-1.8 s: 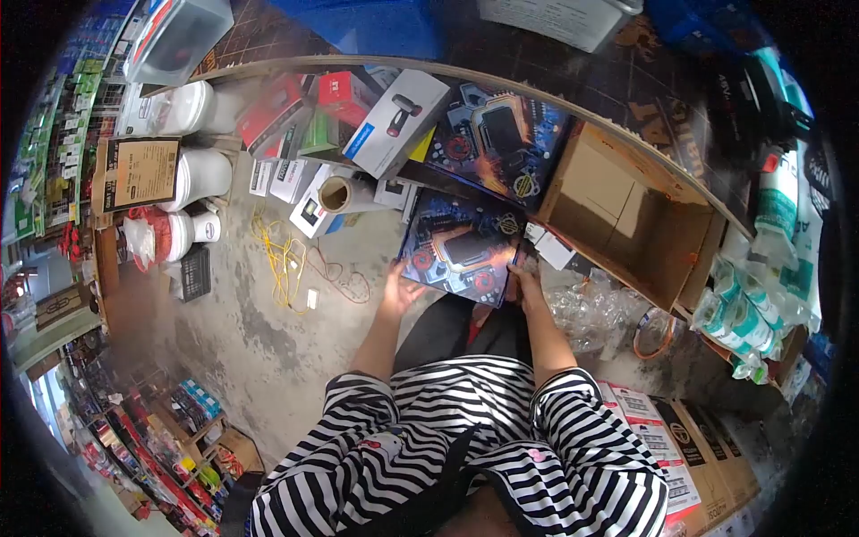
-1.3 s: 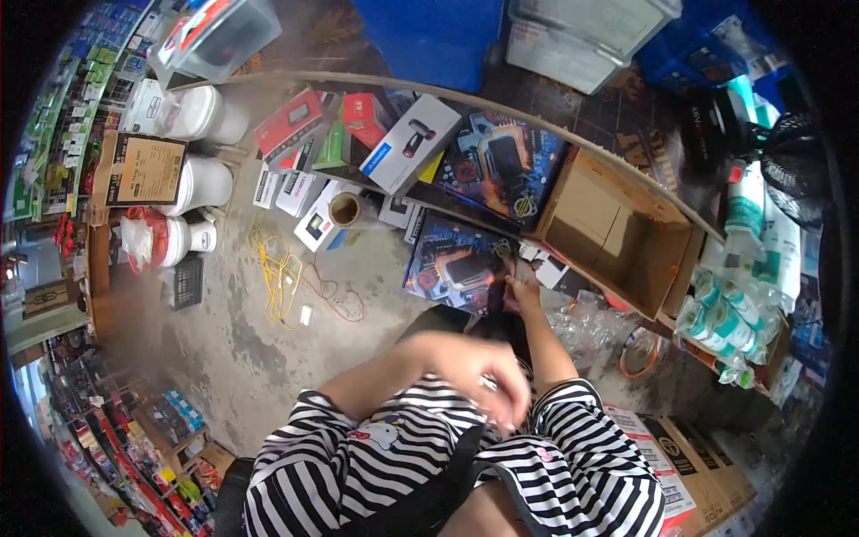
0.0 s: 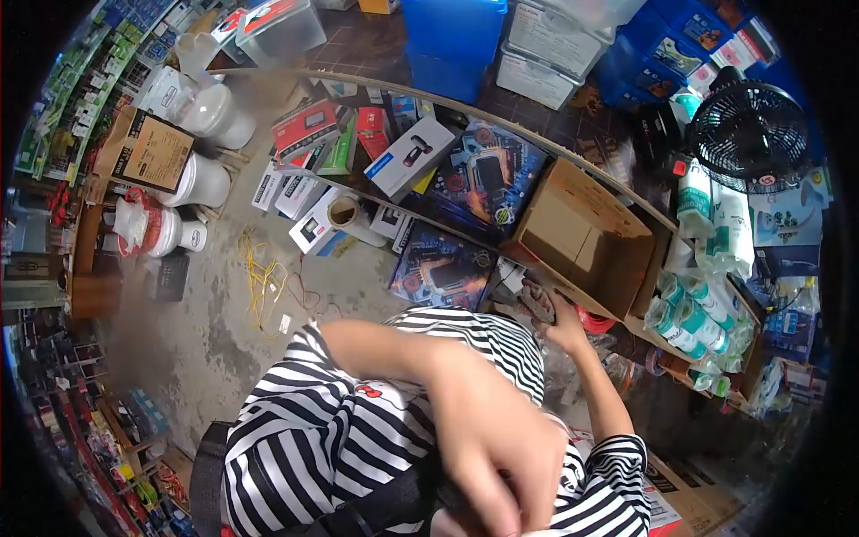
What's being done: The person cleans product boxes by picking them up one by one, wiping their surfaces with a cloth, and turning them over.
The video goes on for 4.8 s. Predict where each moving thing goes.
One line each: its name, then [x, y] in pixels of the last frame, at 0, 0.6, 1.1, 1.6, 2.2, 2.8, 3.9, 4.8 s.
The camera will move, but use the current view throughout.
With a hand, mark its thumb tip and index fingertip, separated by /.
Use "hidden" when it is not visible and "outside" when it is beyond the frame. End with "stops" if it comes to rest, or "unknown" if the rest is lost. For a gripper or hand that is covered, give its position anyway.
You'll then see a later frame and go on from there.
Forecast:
blue printed product box: [486, 175] [486, 175] [486, 182] [480, 185] [495, 219] [528, 238] [511, 257] [508, 259]
gray and pink cleaning cloth: [536, 302] [551, 340] [561, 390] [636, 215] [629, 212] [490, 265] [532, 200] [535, 218]
left hand: outside/[494, 522] [457, 211]/[457, 226] [465, 195]/[468, 202] [447, 206]/[446, 205] [444, 258]/[447, 260] [458, 257]/[470, 259] [452, 253]/[459, 259] [446, 251]/[463, 263]
right hand: [538, 323]/[545, 287] [554, 349]/[565, 343] [553, 394]/[567, 390] [664, 206]/[687, 192] [665, 189]/[680, 172] [499, 289]/[498, 269] [526, 212]/[529, 186] [522, 239]/[522, 215]

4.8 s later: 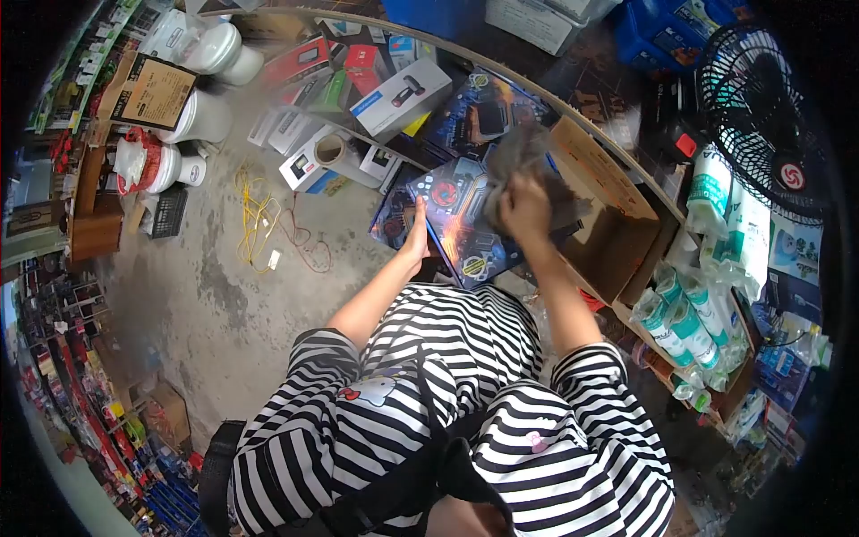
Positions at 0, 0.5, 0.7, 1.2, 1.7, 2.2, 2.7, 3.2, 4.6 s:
blue printed product box: [486, 215] [485, 215] [486, 214] [496, 217] [496, 214] [498, 187] [509, 200] [526, 202] [526, 235]
gray and pink cleaning cloth: [523, 175] [534, 199] [565, 191] [481, 219] [491, 194] [550, 159] [541, 162] [463, 208] [614, 230]
left hand: [419, 198]/[442, 213] [417, 202]/[437, 212] [417, 202]/[439, 215] [417, 204]/[431, 217] [453, 232]/[454, 228] [466, 235]/[433, 192] [448, 244]/[438, 202] [453, 246]/[442, 206] [456, 251]/[465, 218]
right hand: [505, 195]/[509, 169] [534, 239]/[535, 208] [552, 214]/[566, 187] [495, 264]/[488, 234] [475, 233]/[478, 203] [576, 182]/[571, 143] [565, 191]/[559, 159] [465, 239]/[463, 205] [641, 235]/[634, 226]

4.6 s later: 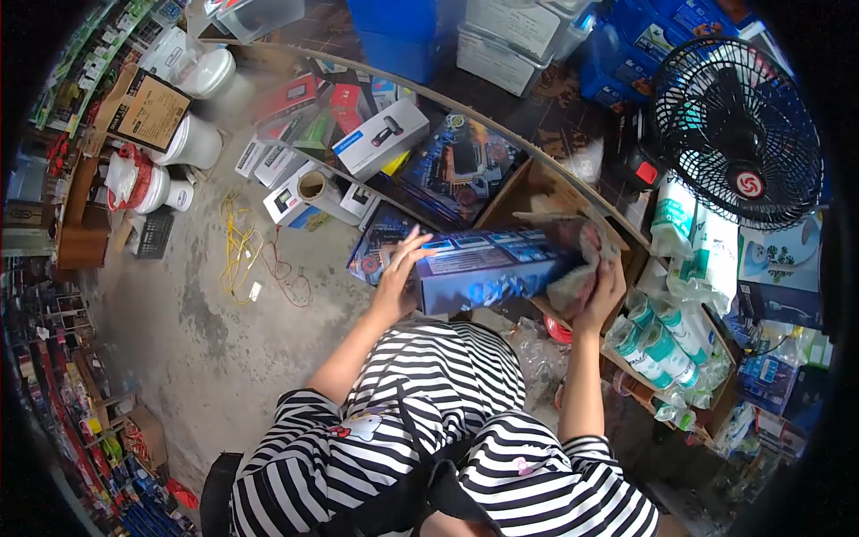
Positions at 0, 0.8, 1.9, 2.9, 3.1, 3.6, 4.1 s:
blue printed product box: [491, 268] [475, 255] [479, 262] [473, 269] [471, 269] [474, 268] [475, 253]
gray and pink cleaning cloth: [578, 260] [560, 284] [442, 240] [503, 269] [527, 229] [467, 272] [556, 249]
left hand: [426, 285]/[434, 253] [422, 268]/[424, 258] [387, 252]/[412, 249] [409, 257]/[422, 263] [413, 258]/[422, 263] [414, 272]/[421, 264] [430, 277]/[411, 237]
right hand: [604, 263]/[598, 255] [586, 262]/[590, 259] [418, 263]/[416, 233] [482, 283]/[487, 252] [523, 234]/[540, 213] [453, 295]/[452, 264] [559, 242]/[574, 228]

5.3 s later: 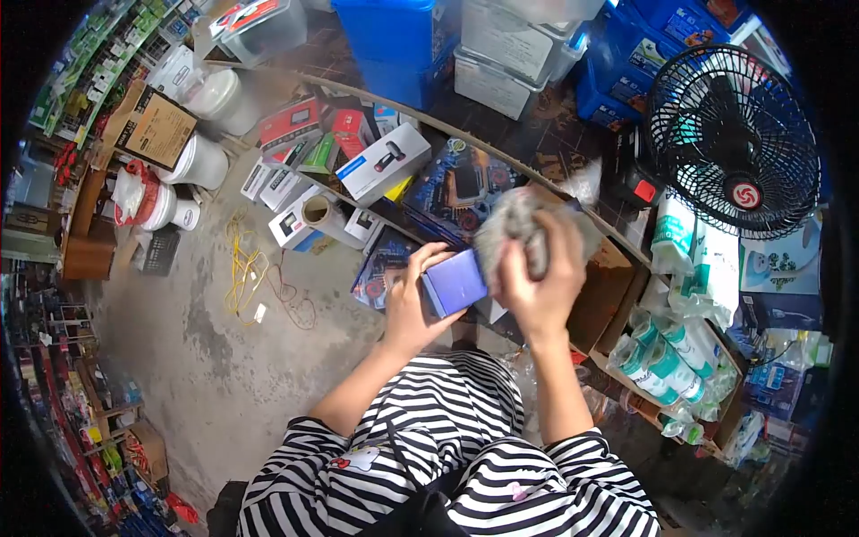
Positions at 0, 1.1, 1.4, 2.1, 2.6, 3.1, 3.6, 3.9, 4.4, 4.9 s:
blue printed product box: [486, 268] [407, 247] [397, 280] [378, 277] [378, 317] [344, 271] [412, 294] [408, 272] [365, 266] [396, 282]
gray and pink cleaning cloth: [523, 236] [456, 322] [482, 206] [420, 345] [352, 252] [410, 307] [382, 246] [386, 295] [433, 354] [461, 354]
left hand: [466, 303]/[439, 244] [315, 255]/[337, 240] [306, 234]/[350, 224] [327, 231]/[362, 226] [338, 233]/[373, 224] [369, 288]/[402, 278] [390, 285]/[416, 285] [376, 290]/[414, 289] [304, 277]/[328, 269] [350, 281]/[362, 305]
right hand: [520, 244]/[542, 217] [475, 318]/[479, 285] [503, 195]/[507, 152] [438, 374]/[428, 348] [358, 251]/[356, 220] [421, 305]/[429, 284] [386, 234]/[381, 211] [386, 292]/[389, 271] [436, 354]/[444, 341] [463, 331]/[480, 323]

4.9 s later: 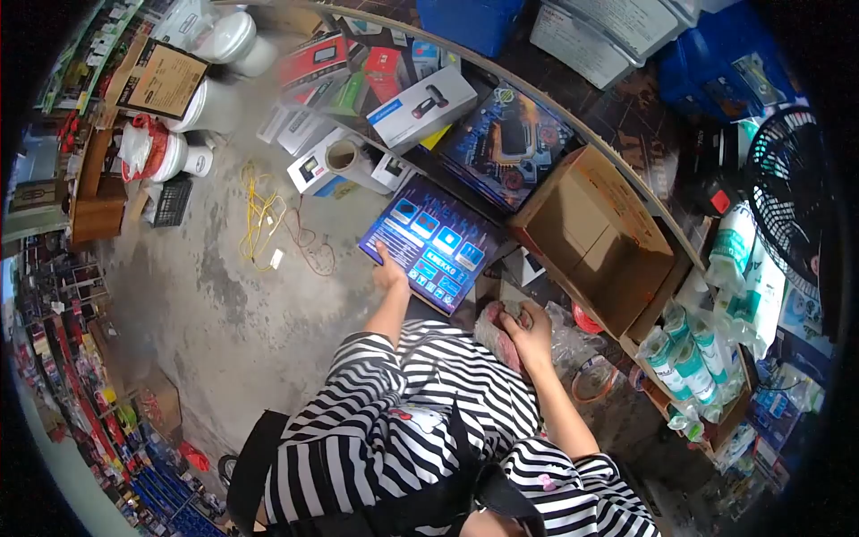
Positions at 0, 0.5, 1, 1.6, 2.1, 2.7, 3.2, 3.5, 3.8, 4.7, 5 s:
blue printed product box: [432, 243] [449, 227] [430, 232] stops
blue printed product box: [505, 144] [505, 144] [505, 144] [519, 139] [476, 233] [494, 326] [511, 299] [535, 299] [533, 296] [534, 301] [532, 275]
gray and pink cleaning cloth: [501, 333] [508, 327] [507, 333] [515, 337] [540, 321] [552, 319] [532, 265] [515, 282] [513, 274] [507, 199] [477, 287]
left hand: [380, 238]/[391, 262] [430, 202]/[407, 195] [466, 152]/[476, 166] [488, 148]/[478, 149] [411, 242]/[396, 234] [429, 334]/[426, 323] [458, 286]/[463, 284] [441, 281]/[473, 272] [429, 283]/[470, 276] [488, 312]/[482, 296] [483, 317]/[484, 300]
right hand: [507, 310]/[523, 301] [511, 308]/[527, 304] [515, 314]/[523, 323] [522, 318]/[534, 320] [561, 299]/[554, 295] [567, 313]/[579, 295] [535, 256]/[538, 233] [494, 293]/[485, 267] [509, 279]/[497, 252] [497, 187]/[505, 155] [470, 310]/[449, 291]

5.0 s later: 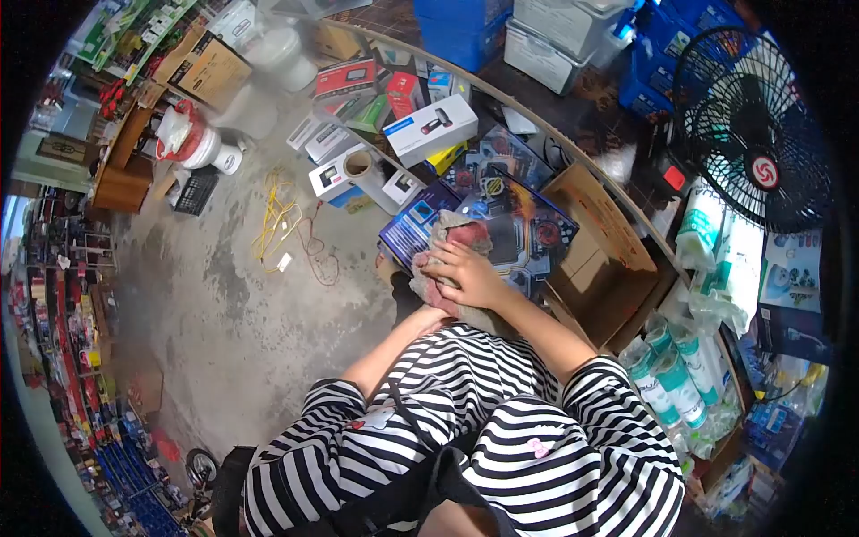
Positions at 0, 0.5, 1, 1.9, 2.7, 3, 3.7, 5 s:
blue printed product box: [498, 246] [494, 249] [498, 241] [500, 243] [534, 248] [527, 259] [519, 251] [510, 256]
gray and pink cleaning cloth: [454, 266] [530, 234] [509, 286] [540, 267] [508, 299] [510, 293] [492, 292] [574, 319]
left hand: [461, 308]/[465, 295] [442, 267]/[464, 274] [436, 263]/[465, 273] [460, 274]/[469, 272] [460, 286]/[477, 284] [462, 277]/[477, 281] [452, 294]/[472, 291] [476, 270]/[460, 257]
right hand: [445, 288]/[427, 267] [531, 223]/[537, 199] [505, 307]/[496, 276] [531, 277]/[532, 253] [489, 343]/[487, 320] [516, 317]/[513, 289] [476, 352]/[461, 336] [605, 291]/[610, 283]

